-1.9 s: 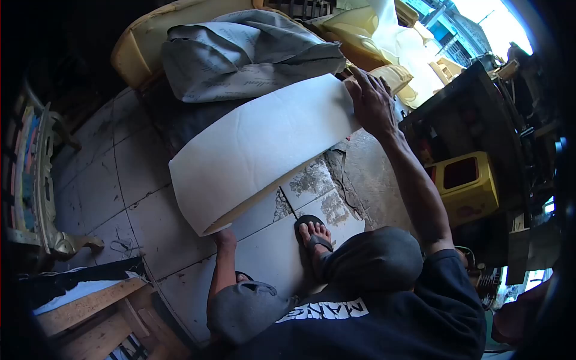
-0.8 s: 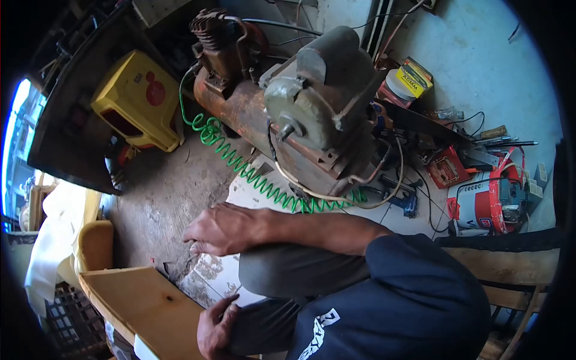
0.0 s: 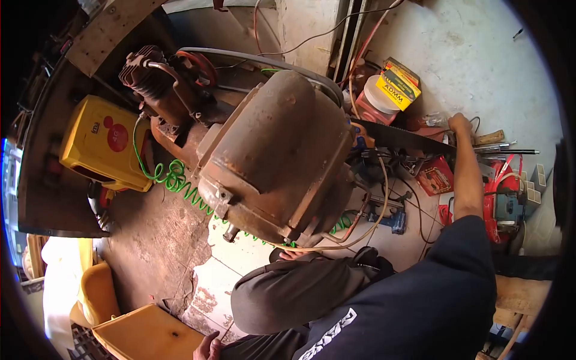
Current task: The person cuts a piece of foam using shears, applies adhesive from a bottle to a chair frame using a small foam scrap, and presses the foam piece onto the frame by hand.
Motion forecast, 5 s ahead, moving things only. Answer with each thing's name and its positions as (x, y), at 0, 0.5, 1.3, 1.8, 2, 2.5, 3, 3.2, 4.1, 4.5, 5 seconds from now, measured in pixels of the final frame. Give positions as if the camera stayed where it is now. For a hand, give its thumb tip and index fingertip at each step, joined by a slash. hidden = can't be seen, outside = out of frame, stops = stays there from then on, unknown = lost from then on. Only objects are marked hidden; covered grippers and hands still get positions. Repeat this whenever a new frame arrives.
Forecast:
plastic glue bottle with blue cap: (437, 120) (507, 81) outside (179, 353) outside outside (184, 359) (188, 357) (166, 334) stops
small pale yellow foam scrap: hidden hidden hidden hidden hidden hidden hidden (164, 171) (146, 282) stops
crust of dried glue: hidden hidden outside (154, 347) (170, 353) (172, 352) (175, 350) (177, 348) (145, 328) stops
left hand: (217, 338)/(212, 331) (197, 334)/(185, 316) outside (184, 359)/outside outside outside (182, 353)/(171, 355) (184, 351)/(176, 355) (171, 335)/(165, 339) (169, 339)/(164, 343) (164, 337)/(161, 342)

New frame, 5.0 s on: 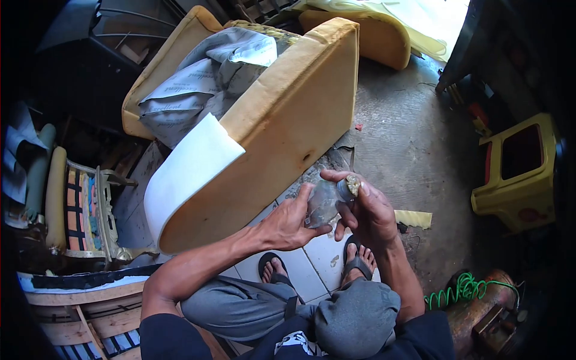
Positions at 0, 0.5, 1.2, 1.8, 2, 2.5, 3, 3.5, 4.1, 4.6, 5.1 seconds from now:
plastic glue bottle with blue cap: (324, 202) (335, 207) (332, 218) (329, 235) (326, 231) (331, 234) (329, 226) (320, 228) (322, 220) (331, 220) (347, 215)
crust of dried glue: (354, 184) (363, 194) (355, 194) (365, 212) (359, 211) (362, 215) (359, 207) (348, 209) (351, 202) (365, 180) (389, 183)
left hand: (330, 226)/(316, 192) (331, 224)/(324, 188) (336, 246)/(337, 208) (328, 264)/(326, 229) (328, 255)/(318, 225) (331, 261)/(323, 228) (331, 254)/(314, 217) (321, 256)/(329, 229) (321, 248)/(313, 209) (331, 244)/(319, 212) (341, 239)/(333, 205)
right hand: (365, 181)/(334, 170) (375, 182)/(346, 182) (366, 194)/(340, 185) (377, 218)/(349, 199) (363, 210)/(345, 204) (369, 190)/(349, 207) (370, 186)/(347, 199) (352, 209)/(335, 203) (352, 206)/(337, 195) (368, 176)/(352, 186) (407, 154)/(390, 167)

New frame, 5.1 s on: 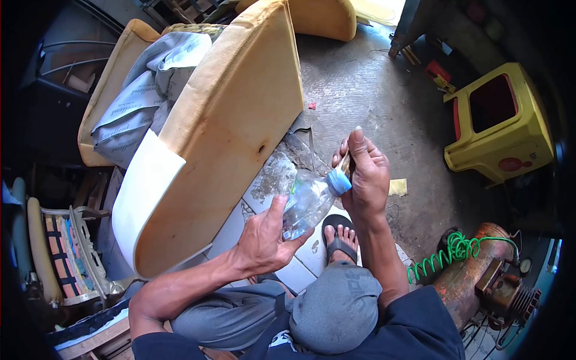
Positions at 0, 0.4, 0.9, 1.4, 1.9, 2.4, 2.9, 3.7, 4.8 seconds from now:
plastic glue bottle with blue cap: (308, 204) (282, 200) (301, 197) (258, 230) (227, 220) (235, 236) (280, 213) (278, 188) (271, 197)
blue-green plastic bottle label: (293, 191) (269, 188) (291, 189) (251, 201) (215, 212) (236, 220) (295, 197) (284, 179) (275, 185)
crust of dried glue: (345, 162) (307, 160) (320, 150) (510, 140) hidden hidden hidden hidden hidden
left hand: (307, 231)/(290, 197) (289, 218)/(268, 187) (294, 226)/(282, 197) (258, 243)/(244, 220) (242, 239)/(225, 206) (245, 221)/(244, 223) (289, 212)/(282, 193) (283, 196)/(280, 183) (279, 202)/(273, 200)
right hand: (360, 126)/(343, 144) (326, 169)/(307, 146) (331, 141)/(317, 152) (528, 143)/(518, 128) (426, 130)/(423, 122) (436, 151)/(446, 139) (309, 190)/(311, 196) (359, 192)/(362, 176) unknown

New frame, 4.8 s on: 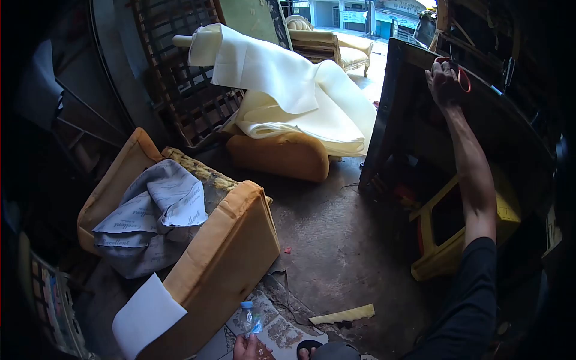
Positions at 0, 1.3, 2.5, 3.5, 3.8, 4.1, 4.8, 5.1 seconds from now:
plastic glue bottle with blue cap: (250, 331) (248, 328) (260, 337) outside (283, 345) (277, 342) (270, 342) (243, 334)
small pale yellow foam scrap: (345, 315) (345, 315) (345, 315) (356, 317) (326, 319) (323, 338) (305, 357) (332, 312)
orange-handled shears: (454, 72) (304, 301) (338, 294) (355, 287) stops
blue-green plastic bottle label: (253, 326) (264, 283) (276, 292) (381, 258) stops
left hand: (256, 336)/(252, 332) (230, 326)/(250, 322) (242, 329)/(261, 333) outside/(290, 354) outside/(275, 342) (288, 359)/(269, 340) (279, 359)/(261, 343) (255, 353)/(232, 333)
right hand: (427, 66)/(436, 64) (304, 307)/(308, 296) (329, 301)/(336, 298) (326, 331)/(326, 316) (326, 320)/(329, 318) (325, 314)/(329, 306) outside/(308, 354) (330, 320)/(327, 307)

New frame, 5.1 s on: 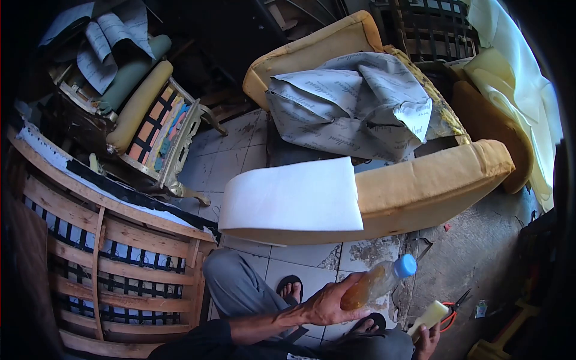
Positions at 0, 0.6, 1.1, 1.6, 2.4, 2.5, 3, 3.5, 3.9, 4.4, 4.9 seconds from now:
plastic glue bottle with blue cap: (375, 283) (215, 247) (172, 77) (168, 72) (180, 68) (178, 68) (162, 98) (97, 151) (55, 193) (50, 212) (51, 226)
small pale yellow foam scrap: (429, 319) (309, 150) (178, 51) (166, 44) (163, 71) (163, 75) (162, 97) (80, 176) (88, 289) (77, 278) (68, 308)
left hand: (366, 311)/(365, 273) (163, 283)/(224, 227) (152, 81)/(174, 85) (154, 71)/(171, 76) (162, 72)/(176, 71) (161, 72)/(173, 71) (161, 92)/(168, 104) (86, 142)/(106, 169) (39, 188)/(67, 215) (31, 210)/(63, 229) (35, 231)/(64, 235)
right hand: (422, 325)/(430, 311) (369, 314)/(377, 294) (175, 101)/(197, 109) (185, 82)/(192, 88) (172, 101)/(179, 111) (171, 103)/(177, 113) (162, 116)/(171, 126) (130, 205)/(154, 215) (147, 301)/(183, 300) (115, 265)/(151, 264) (96, 290)/(143, 294)

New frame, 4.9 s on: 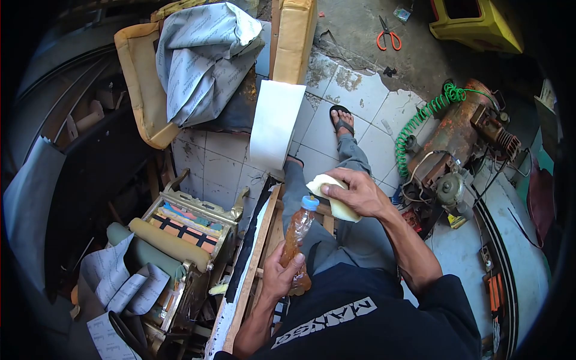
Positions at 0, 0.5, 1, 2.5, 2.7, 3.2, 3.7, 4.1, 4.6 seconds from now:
white foam strip: (275, 124) (275, 124) (275, 124) (240, 56) (237, 58) (230, 52) (229, 55) (237, 57) (239, 63)
plastic glue bottle with blue cap: (298, 245) (305, 240) (247, 157) (232, 93) (243, 94) (252, 87) (252, 92) (255, 92) (255, 100)
small pale yellow foam scrap: (334, 196) (338, 198) (328, 75) (320, 2) (301, 4) (300, 10) (325, 13) (326, 16) outside
left hand: (304, 253)/(300, 240) (310, 250)/(307, 242) (249, 160)/(249, 150) (239, 92)/(234, 90) (247, 93)/(237, 93) (257, 90)/(247, 83) (254, 89)/(246, 91) (257, 91)/(247, 91) (258, 98)/(245, 98)
right hand: (325, 186)/(323, 180) (325, 191)/(324, 187) (319, 60)/(314, 58) outside/(312, 0) outside (296, 7)/(291, 9) (321, 11)/(318, 13) (319, 9)/(318, 14) outside

